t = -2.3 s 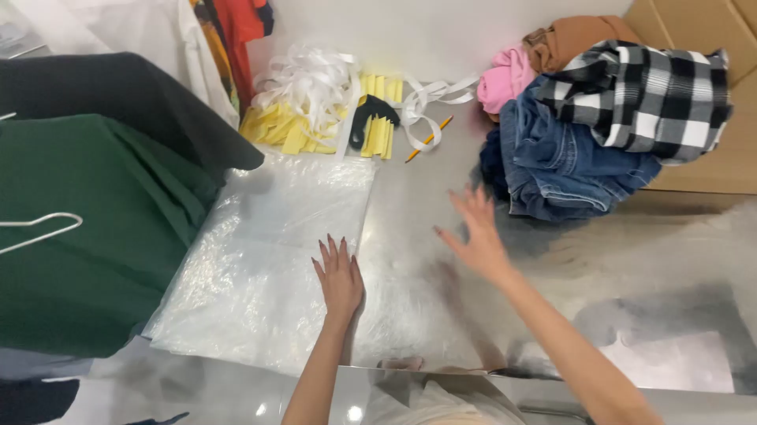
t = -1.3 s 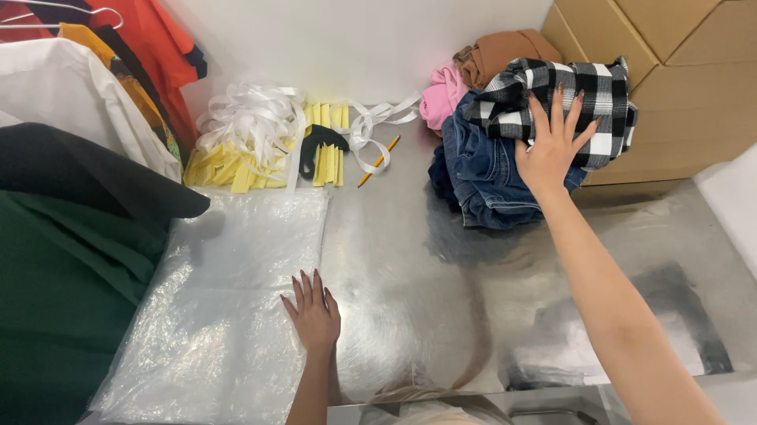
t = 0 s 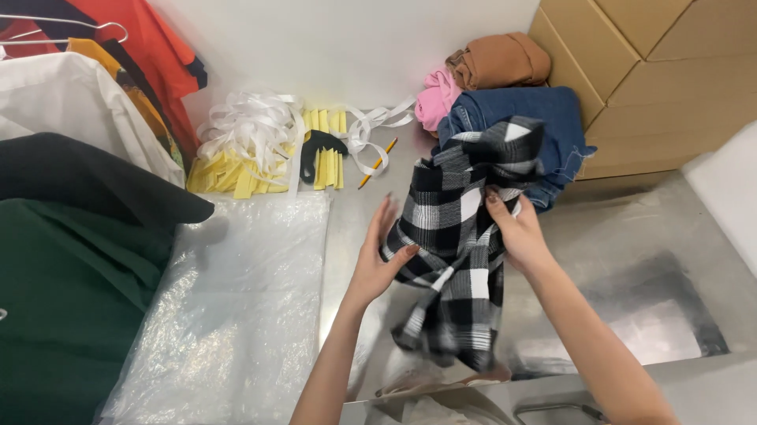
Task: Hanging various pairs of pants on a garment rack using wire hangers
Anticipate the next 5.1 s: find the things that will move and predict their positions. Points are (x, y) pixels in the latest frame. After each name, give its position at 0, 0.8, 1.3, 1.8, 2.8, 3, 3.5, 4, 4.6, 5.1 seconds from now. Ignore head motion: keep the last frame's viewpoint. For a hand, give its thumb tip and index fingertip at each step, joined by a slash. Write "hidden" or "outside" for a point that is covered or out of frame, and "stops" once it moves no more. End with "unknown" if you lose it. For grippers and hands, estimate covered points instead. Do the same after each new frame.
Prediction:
black and white plaid pants: (464, 236) (405, 276) (484, 406) outside outside outside outside outside outside outside
left hand: (421, 244)/(386, 193) (373, 275)/(379, 265) (428, 367)/(433, 346) outside (403, 355)/(391, 330) (387, 359)/(368, 326) outside/(418, 369) (442, 387)/(441, 375) outside/(383, 418) outside/(308, 420)
right hand: (487, 192)/(486, 184) (439, 286)/(505, 211) (518, 351)/(504, 338) (513, 355)/(495, 346) outside outside/(498, 424) outside outside (468, 392)/(445, 379) (484, 417)/(478, 405)

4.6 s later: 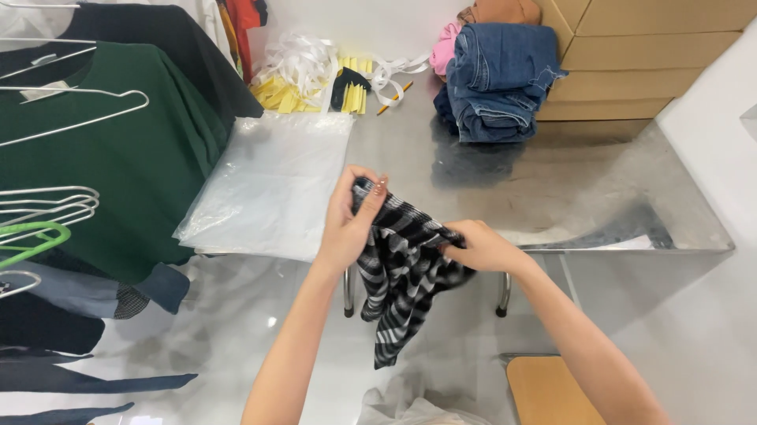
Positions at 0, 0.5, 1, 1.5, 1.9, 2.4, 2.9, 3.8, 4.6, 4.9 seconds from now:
black and white plaid pants: (405, 262) (402, 273) (373, 290) (325, 300) (273, 313) (200, 400) outside (185, 377) (195, 349) (223, 340)
silver wire hanger: hidden hidden outside outside outside outside outside (158, 297) (228, 287) (228, 268)
left hand: (381, 182)/(378, 183) (345, 241)/(325, 221) (281, 259)/(266, 232) (210, 314)/(200, 297) (165, 358)/(159, 345) (123, 378)/(90, 372) outside (45, 346)/(43, 336) (126, 290)/(115, 277) (188, 279)/(156, 250)
right hand: (447, 248)/(430, 241) (453, 239)/(451, 237) (414, 227)/(412, 229) (345, 227)/(342, 230) (304, 214)/(307, 215) (25, 384)/outside outside (351, 265)/(320, 277) (392, 275)/(362, 282) (399, 274)/(370, 276)

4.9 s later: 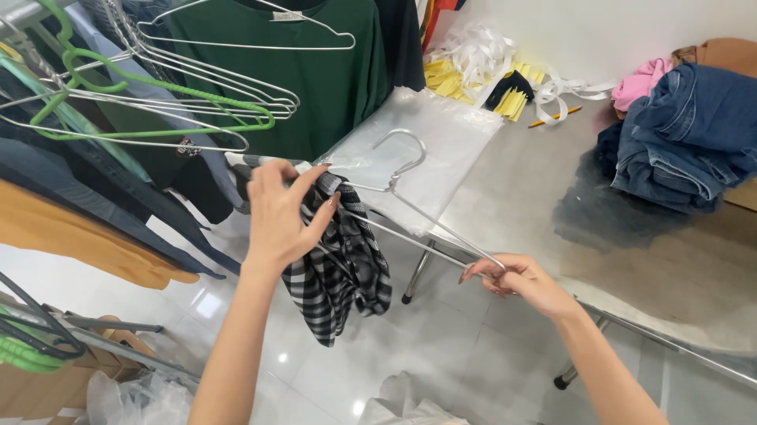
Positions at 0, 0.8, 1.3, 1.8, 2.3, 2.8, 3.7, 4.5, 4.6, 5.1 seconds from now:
black and white plaid pants: (337, 262) (360, 274) (381, 272) (420, 275) (412, 268) (418, 276) (357, 273) (145, 211) (141, 213) (170, 227)
silver wire hanger: (384, 203) (492, 166) (396, 163) (440, 200) (438, 197) (430, 207) (275, 215) (4, 122) outside (19, 142)
left hand: (333, 201)/(323, 168) (352, 180)/(337, 185) (265, 194)/(259, 204) (308, 214)/(294, 219) (255, 199)/(269, 207) (333, 229)/(315, 229) (230, 225)/(213, 207) (139, 190)/(103, 172) (146, 193)/(113, 177) (204, 198)/(168, 181)
right hand: (500, 285)/(472, 273) (405, 274)/(410, 241) (538, 249)/(552, 249) (558, 219)/(559, 170) (558, 237)/(533, 219) (540, 235)/(518, 220) (404, 268)/(383, 262) (187, 189)/(158, 187) (193, 190)/(164, 190) (202, 187)/(182, 168)

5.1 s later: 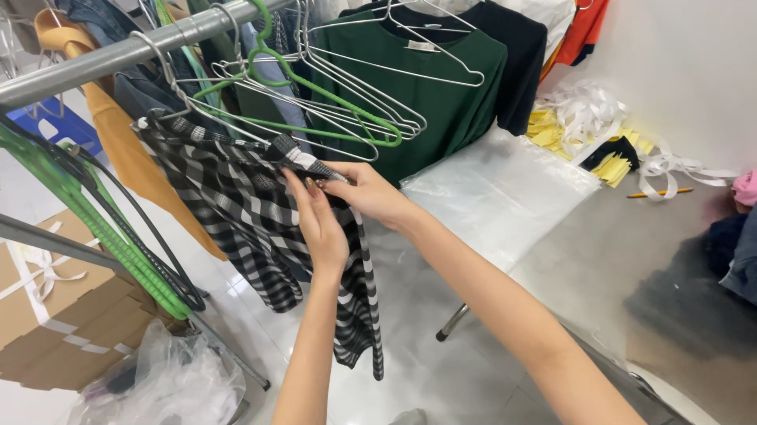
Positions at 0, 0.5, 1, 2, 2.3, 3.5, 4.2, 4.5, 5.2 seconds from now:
black and white plaid pants: (254, 207) (326, 228) stops
dark blue jeans: outside outside outside outside outside (645, 270) (539, 291) (546, 331) (555, 333)
left hand: (313, 192)/(286, 169) (412, 222)/(407, 198) (528, 262)/(537, 251) (601, 213)/(611, 206) (585, 195)/(593, 188) (587, 249)/(581, 241) (490, 278)/(478, 260) (458, 281)/(486, 268) (556, 324)/(525, 269)
right hand: (315, 182)/(302, 161) (429, 225)/(412, 211) (617, 304)/(604, 285) outside outside (717, 318)/(708, 295) (555, 371)/(565, 313) (580, 362)/(587, 331) (687, 375)/(698, 342)

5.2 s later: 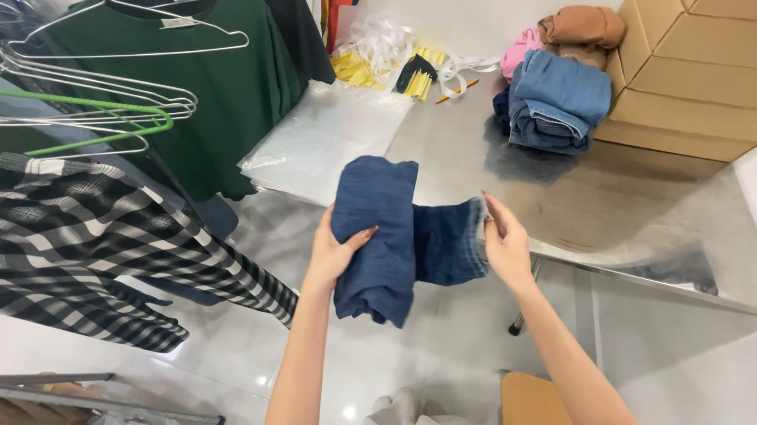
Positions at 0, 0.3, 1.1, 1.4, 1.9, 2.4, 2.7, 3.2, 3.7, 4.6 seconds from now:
dark blue jeans: (390, 238) (375, 243) (444, 267) (446, 262) (419, 247) (418, 223) (428, 232) (455, 243) (410, 227) (396, 236)
left hand: (378, 230)/(346, 198) (365, 226)/(359, 217) (397, 261)/(407, 183) (424, 231)/(408, 203) (384, 195)/(387, 192) (409, 215)/(412, 223) (404, 221)/(376, 197) (347, 229)/(339, 219) (320, 142)/(321, 144) (269, 158)/(271, 173)
right hand: (487, 222)/(485, 195) (422, 259)/(427, 192) (431, 226)/(425, 226) (447, 205)/(426, 198) (507, 196)/(507, 189) (438, 200)/(432, 196) (469, 183)/(460, 182) (522, 169)/(518, 175) (558, 171)/(553, 174) (564, 178)/(562, 184)

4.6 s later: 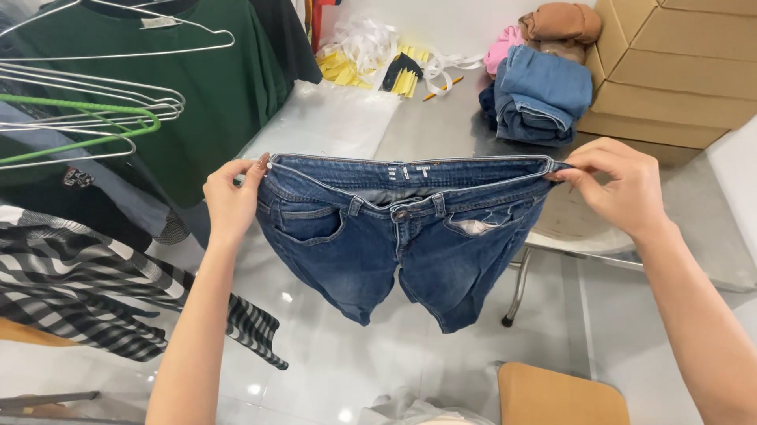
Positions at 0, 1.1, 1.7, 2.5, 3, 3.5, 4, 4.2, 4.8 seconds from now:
dark blue jeans: (400, 230) (422, 244) (410, 232) (356, 253) (313, 254) (247, 226) (266, 212) (269, 205) (263, 199)
left hand: (266, 157)/(268, 173) (290, 185)/(289, 197) (253, 169)/(264, 168) (213, 249)/(216, 242) (231, 202)/(235, 194) (215, 174)/(226, 173) (214, 166)/(225, 158) (217, 157)/(227, 157) (214, 154)/(224, 153)
right hand: (561, 166)/(560, 173) (604, 123)/(619, 150) (557, 127)/(559, 136) (461, 136)/(462, 149) (393, 129)/(397, 135) (286, 124)/(284, 133) (235, 56)/(223, 24) (198, 72)/(198, 45) (177, 78)/(195, 91)

